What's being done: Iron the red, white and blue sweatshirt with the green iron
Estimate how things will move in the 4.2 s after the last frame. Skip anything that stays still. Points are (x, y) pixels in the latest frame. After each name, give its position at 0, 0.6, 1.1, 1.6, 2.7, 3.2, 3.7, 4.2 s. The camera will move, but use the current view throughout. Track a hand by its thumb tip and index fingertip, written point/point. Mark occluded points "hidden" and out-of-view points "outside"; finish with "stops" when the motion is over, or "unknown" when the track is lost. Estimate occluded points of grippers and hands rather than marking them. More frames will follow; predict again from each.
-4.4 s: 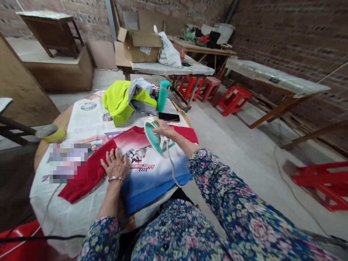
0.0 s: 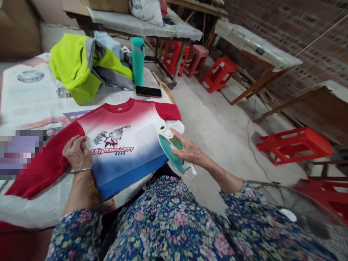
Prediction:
green and white iron: (173, 151) (153, 168) (155, 128) (164, 117) (152, 126) (124, 123) (173, 143) (164, 152)
right hand: (172, 152)/(164, 130) (159, 172)/(140, 153) (155, 128)/(144, 112) (160, 112)/(156, 99) (149, 127)/(138, 109) (118, 120)/(111, 108) (171, 140)/(168, 121) (162, 154)/(156, 128)

